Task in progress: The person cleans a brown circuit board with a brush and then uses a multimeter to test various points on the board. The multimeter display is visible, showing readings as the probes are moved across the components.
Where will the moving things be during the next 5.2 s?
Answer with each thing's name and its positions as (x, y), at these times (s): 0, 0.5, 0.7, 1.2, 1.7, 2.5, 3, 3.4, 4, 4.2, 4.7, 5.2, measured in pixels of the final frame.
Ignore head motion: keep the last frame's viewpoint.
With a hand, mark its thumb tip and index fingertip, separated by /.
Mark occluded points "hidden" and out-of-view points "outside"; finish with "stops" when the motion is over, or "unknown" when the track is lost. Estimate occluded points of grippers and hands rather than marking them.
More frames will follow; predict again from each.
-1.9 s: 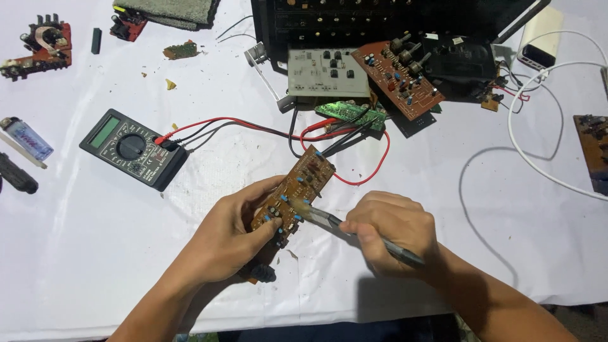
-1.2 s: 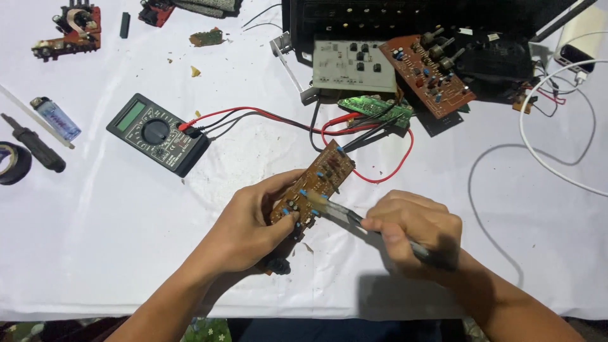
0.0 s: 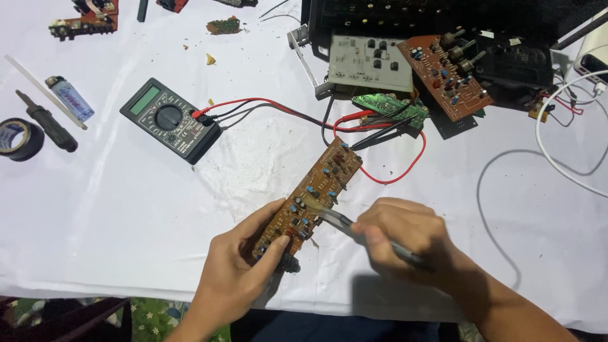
long brown circuit board: (309, 202) (309, 206) (309, 207) (309, 205) (316, 198) (314, 193) (314, 193) (316, 191) (316, 187) (316, 188) (311, 191) (312, 190)
black-handled paintbrush: (366, 234) (373, 242) (366, 240) (378, 244) (374, 234) (365, 246) (379, 256) (377, 261) (363, 263) (349, 265) (356, 279) (356, 256)
left hand: (286, 239)/(288, 203) (285, 241)/(284, 201) (286, 240)/(287, 204) (286, 238)/(287, 204) (292, 229)/(292, 196) (294, 226)/(294, 193) (295, 226)/(293, 194) (293, 226)/(293, 192) (266, 205)/(291, 184) (263, 203)/(292, 184) (243, 192)/(291, 182) (238, 194)/(290, 184)
right hand: (370, 225)/(363, 236) (380, 233)/(373, 244) (366, 234)/(356, 237) (383, 236)/(370, 242) (384, 236)/(367, 230) (369, 239)/(364, 246) (384, 249)/(375, 256) (385, 256)/(372, 261) (365, 258)/(362, 265) (350, 268)/(339, 264) (362, 279)/(350, 278) (361, 247)/(344, 253)

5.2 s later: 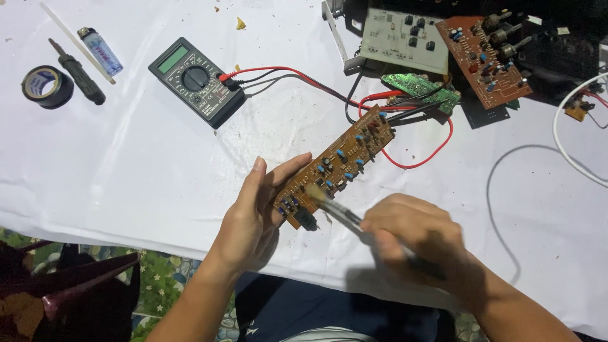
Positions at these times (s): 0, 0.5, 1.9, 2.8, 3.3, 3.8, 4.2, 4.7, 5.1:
long brown circuit board: (333, 166) (334, 166) (334, 170) (334, 171) (333, 170) (332, 180) (291, 205) (236, 210) (227, 214)
black-handled paintbrush: (374, 233) (397, 233) (426, 204) (419, 176) (442, 182) (490, 189) (449, 173) (440, 214) (440, 214)
left hand: (261, 161)/(311, 159) (263, 160)/(310, 160) (262, 162)/(308, 159) (262, 162)/(308, 160) (261, 160)/(308, 158) (280, 190)/(302, 165) (249, 222)/(245, 185) (208, 225)/(191, 199) (180, 270)/(189, 254)
right hand: (381, 224)/(363, 229) (403, 221)/(394, 231) (432, 183)/(409, 196) (423, 169)/(408, 169) (452, 162)/(430, 173) (494, 149)/(484, 187) (458, 139)/(497, 117) (396, 135)/(391, 104) (398, 122)/(394, 106)

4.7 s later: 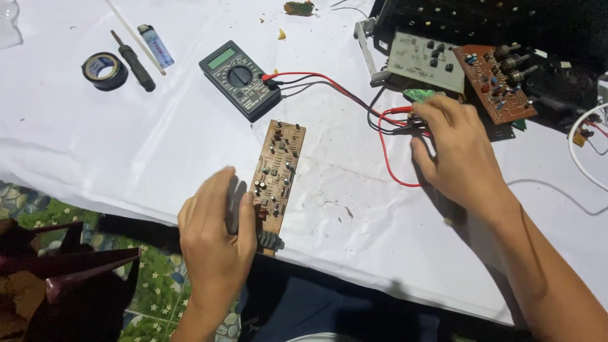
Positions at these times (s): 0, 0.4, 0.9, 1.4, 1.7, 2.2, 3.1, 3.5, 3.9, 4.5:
long brown circuit board: (275, 185) (269, 187) (269, 187) (275, 188) (289, 193) (305, 194) stops
black test probe: (404, 131) (404, 131) (403, 140) (409, 137) (412, 134) (421, 140) (308, 202) (181, 249) (211, 237) (219, 231)
red test probe: (403, 110) (403, 110) (403, 110) (403, 110) (403, 110) (403, 110) (403, 110) (412, 116) (421, 105) (300, 61)
left hand: (247, 199)/(234, 174) (222, 233)/(232, 220) (318, 301)/(331, 297) (297, 242)/(221, 202) (310, 255)/(278, 221) (321, 272)/(320, 267) (315, 186)/(320, 211) (170, 233)/(190, 238) (221, 230)/(218, 224) (216, 226)/(231, 236)
right hand: (417, 139)/(415, 109) (417, 129)/(415, 114) (415, 144)/(407, 131) (431, 135)/(424, 123) (435, 134)/(426, 123) (429, 150)/(431, 136) (352, 254)/(335, 235) (428, 122)/(430, 104) (412, 109)/(419, 101) (292, 72)/(284, 69)

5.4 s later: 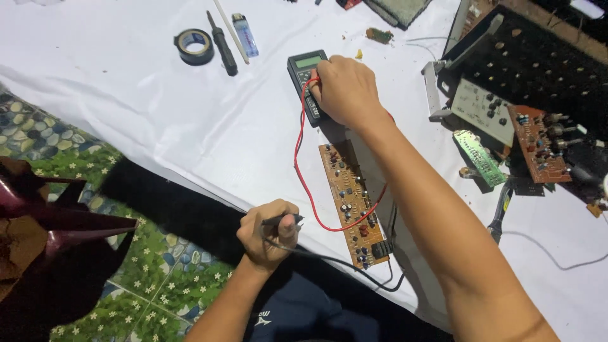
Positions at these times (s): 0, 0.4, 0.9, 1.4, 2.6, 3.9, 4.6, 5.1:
black test probe: (281, 221) (284, 219) (270, 212) (297, 169) (315, 137) (325, 143) (322, 142) (309, 132)
red test probe: (315, 76) (315, 78) (396, 76) (447, 147) (373, 135) stops
left hand: (286, 218)/(289, 216) (292, 211)/(292, 212) (272, 198)/(284, 214) (322, 161)/(310, 170) (328, 115)/(329, 148) (336, 117)/(337, 140) (342, 119)/(332, 137) (326, 110)/(320, 132)
right hand: (318, 78)/(332, 86) (319, 82)/(324, 88) (388, 66)/(395, 73) (479, 127)/(441, 145) (368, 131)/(368, 137) stops

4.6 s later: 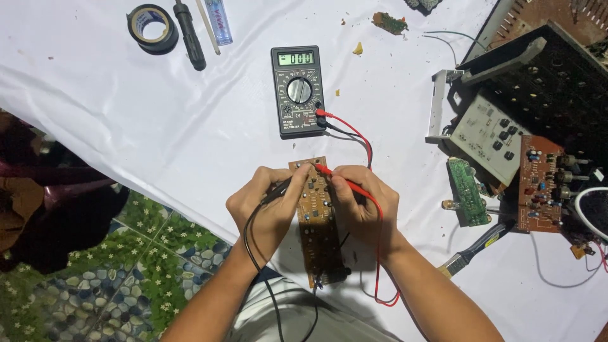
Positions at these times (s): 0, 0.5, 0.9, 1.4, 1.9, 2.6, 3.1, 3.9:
black test probe: (279, 189) (267, 176) (265, 158) (273, 155) (272, 156) (255, 162) (260, 162) (261, 162)
left hand: (306, 163)/(292, 183) (289, 150)/(279, 176) (285, 135)/(278, 161) (289, 136)/(279, 159) (286, 138)/(278, 161) (272, 141)/(266, 166) (277, 141)/(270, 166) (279, 141)/(271, 165)

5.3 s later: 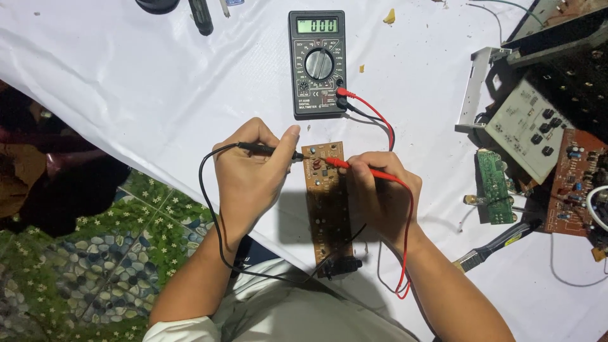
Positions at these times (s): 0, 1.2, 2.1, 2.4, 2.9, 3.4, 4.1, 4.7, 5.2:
black test probe: (271, 151) (286, 155) (298, 150) (298, 152) stops
red test probe: (354, 168) (375, 167) (375, 165) (378, 166) (377, 170) stops
left hand: (294, 131)/(283, 157) (312, 135)/(302, 160) (323, 130)/(306, 160) (323, 132)/(306, 162) (322, 137)/(304, 167) stops
right hand: (358, 164)/(353, 165) (384, 162)/(372, 162) (384, 160)/(372, 161) (387, 161)/(374, 162) (387, 165)/(372, 169) stops

